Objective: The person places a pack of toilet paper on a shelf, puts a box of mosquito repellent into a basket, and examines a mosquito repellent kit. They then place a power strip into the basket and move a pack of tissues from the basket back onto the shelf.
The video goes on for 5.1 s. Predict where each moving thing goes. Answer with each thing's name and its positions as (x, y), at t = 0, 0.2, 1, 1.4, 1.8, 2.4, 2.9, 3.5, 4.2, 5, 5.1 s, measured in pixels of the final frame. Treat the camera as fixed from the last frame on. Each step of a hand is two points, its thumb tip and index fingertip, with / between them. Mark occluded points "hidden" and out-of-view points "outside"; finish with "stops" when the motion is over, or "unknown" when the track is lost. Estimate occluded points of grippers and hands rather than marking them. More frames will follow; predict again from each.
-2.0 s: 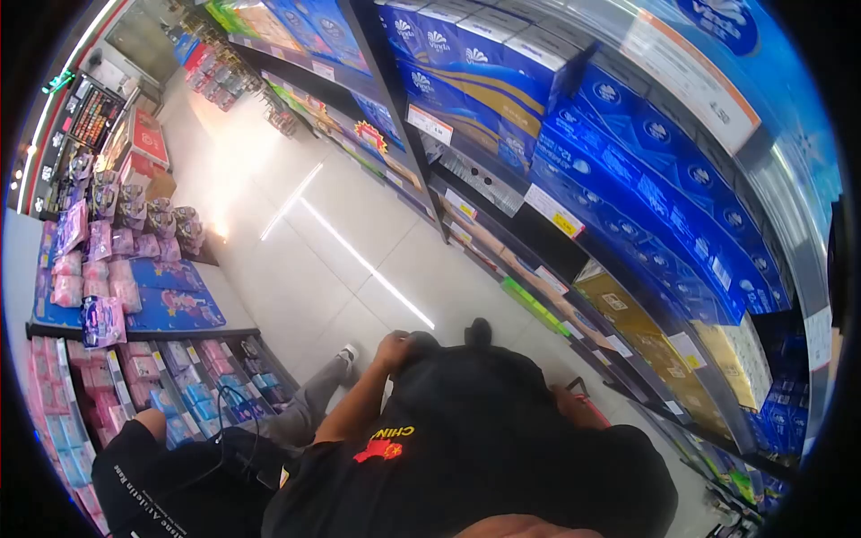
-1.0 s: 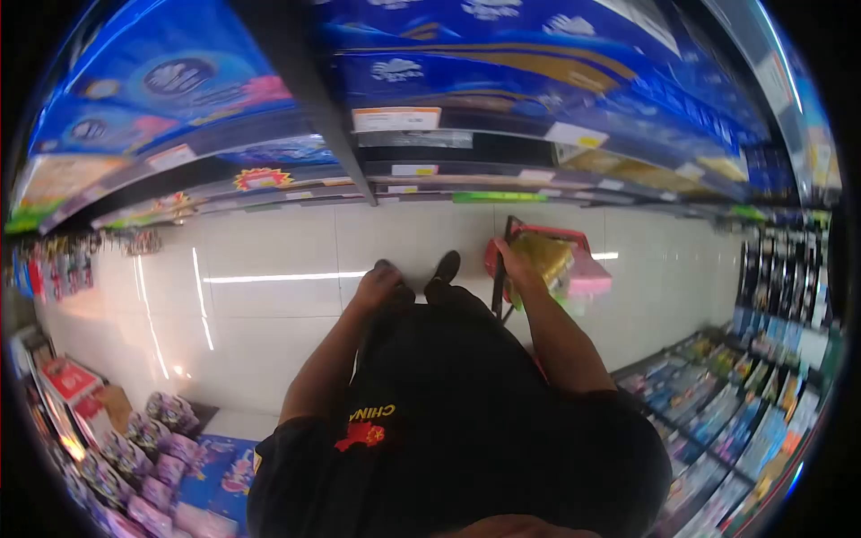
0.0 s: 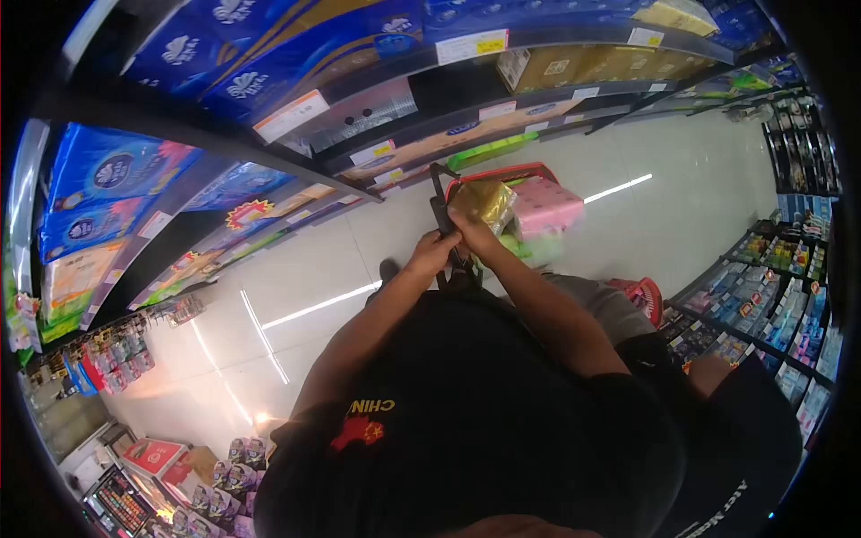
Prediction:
red wheeled shopping basket with black handle: (504, 206) (498, 208) (427, 235) (391, 249) (368, 254) (359, 260) (371, 246) stops
gold tissue pack: (486, 203) (486, 203) (486, 203) (486, 203) (486, 203) (486, 203) (486, 203) (298, 260) stops
left hand: (458, 234)/(464, 241) (435, 241)/(441, 247) (293, 274)/(300, 280) (249, 286)/(252, 288) (234, 313)/(237, 313) (233, 330)/(221, 334) (324, 303)/(322, 303) (339, 286)/(333, 270) (343, 287)/(330, 271) (342, 279)/(342, 276) (342, 278)/(341, 277)
right hand: (451, 210)/(448, 220) (461, 230)/(460, 237) (414, 304)/(422, 307) (394, 308)/(405, 308) (441, 308)/(449, 311) (424, 309)/(432, 312) (399, 312)/(411, 311) (404, 324)/(416, 325) stops

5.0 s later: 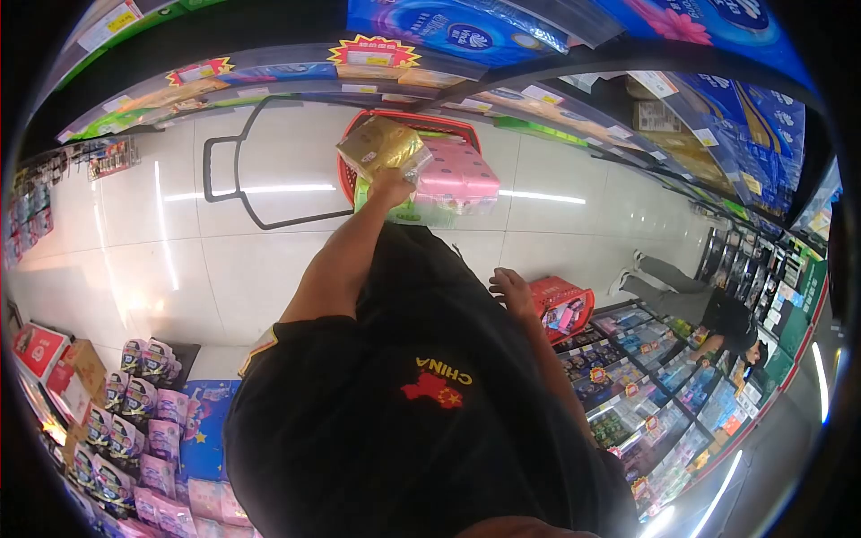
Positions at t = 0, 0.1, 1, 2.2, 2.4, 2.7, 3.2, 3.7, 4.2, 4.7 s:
gold tissue pack: (383, 149) (384, 151) (381, 149) (669, 234) (685, 222) (693, 185) (680, 143) (657, 124) (646, 118) (633, 108)
left hand: (411, 186)/(403, 181) (410, 185)/(398, 182) (384, 171)/(387, 183) (641, 256)/(635, 270) (662, 244)/(657, 255) (675, 202)/(672, 207) (690, 148)/(687, 153) (673, 98)/(666, 87) (679, 105)/(669, 92) (589, 144)/(576, 149)
right hand: (498, 272)/(495, 272) (499, 272)/(494, 272) (501, 274)/(498, 273) (616, 196)/(594, 181) (641, 188)/(625, 174) (678, 167)/(671, 151) (671, 164)/(654, 149) (638, 188)/(624, 181) (619, 195)/(604, 191) (585, 198)/(570, 199)

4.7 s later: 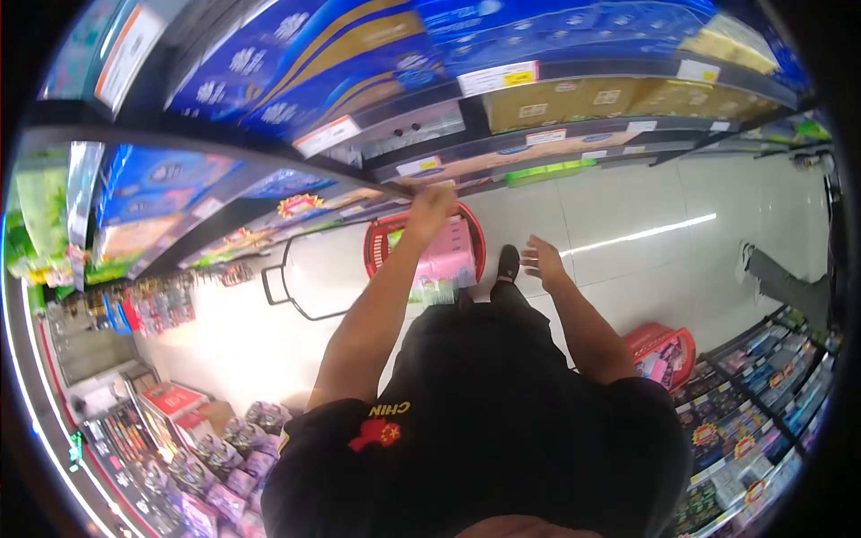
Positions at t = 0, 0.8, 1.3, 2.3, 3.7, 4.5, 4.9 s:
pink tissue pack: (447, 252) (447, 252) (447, 252) (429, 255) (407, 262) (413, 178) (396, 155)
left hand: (447, 191)/(452, 199) (376, 310)/(381, 311) (363, 371)/(369, 374) (356, 358)/(360, 362) (347, 273)/(372, 268) (319, 212)/(337, 196) (311, 209)/(330, 194)
right hand: (531, 237)/(526, 244) (427, 251)/(435, 253) (426, 299)/(422, 280) (442, 269)/(442, 279) (425, 283)/(415, 298) (470, 206)/(459, 209) (429, 157)/(411, 149)

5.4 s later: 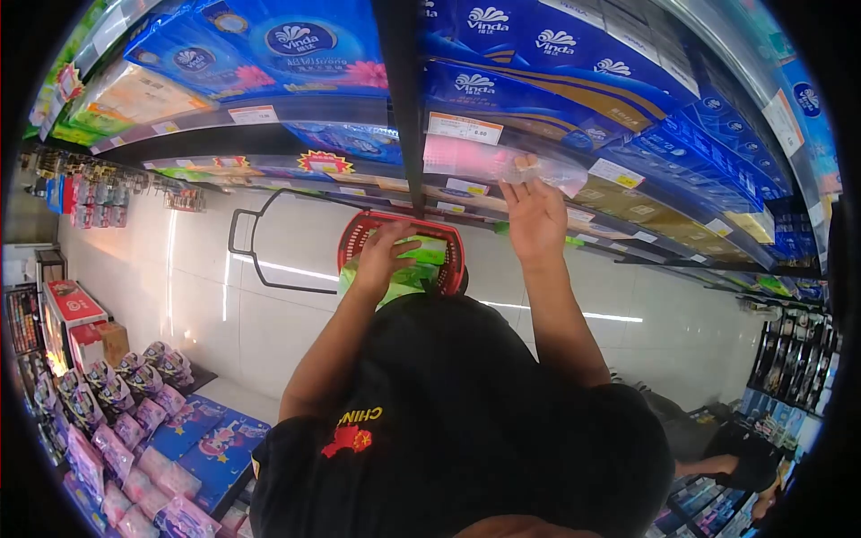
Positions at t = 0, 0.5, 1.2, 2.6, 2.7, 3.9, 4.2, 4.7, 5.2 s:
red wheeled shopping basket with black handle: (401, 254) (401, 254) (401, 254) (401, 254) (401, 254) (400, 253) (380, 254) (302, 257) (282, 256)
left hand: (398, 224)/(407, 222) (378, 270)/(384, 270) (384, 283)/(383, 286) (276, 296)/(280, 299) (256, 285)/(259, 289) (261, 261)/(267, 270) (251, 285)/(260, 293) (227, 288)/(231, 290) (227, 284)/(230, 284)
right hand: (541, 182)/(535, 163) (519, 191)/(531, 158) (534, 202)/(534, 177) (408, 319)/(411, 316) (394, 322)/(398, 318) (398, 335)/(400, 326) (380, 318)/(386, 317) (379, 282)/(384, 288) (363, 239)/(368, 241)

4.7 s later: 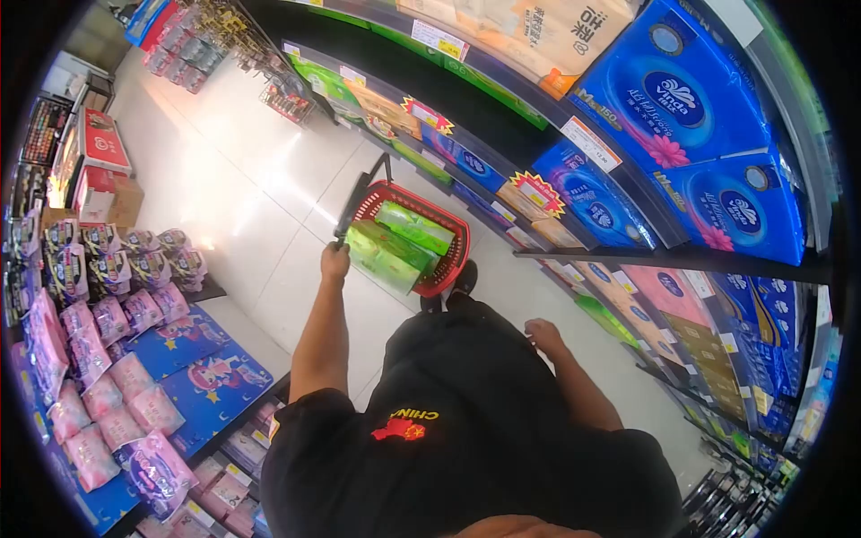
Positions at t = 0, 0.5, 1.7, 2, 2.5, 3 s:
red wheeled shopping basket with black handle: (408, 238) (389, 226) (379, 210) stops
left hand: (345, 245)/(344, 246) (353, 243)/(353, 242) (279, 159)/(275, 166) (277, 156)/(274, 164) stops
right hand: (528, 325)/(525, 330) (531, 280)/(529, 281) (419, 263)/(422, 268) (374, 236)/(381, 238) (328, 232)/(338, 227) (330, 233)/(339, 242)

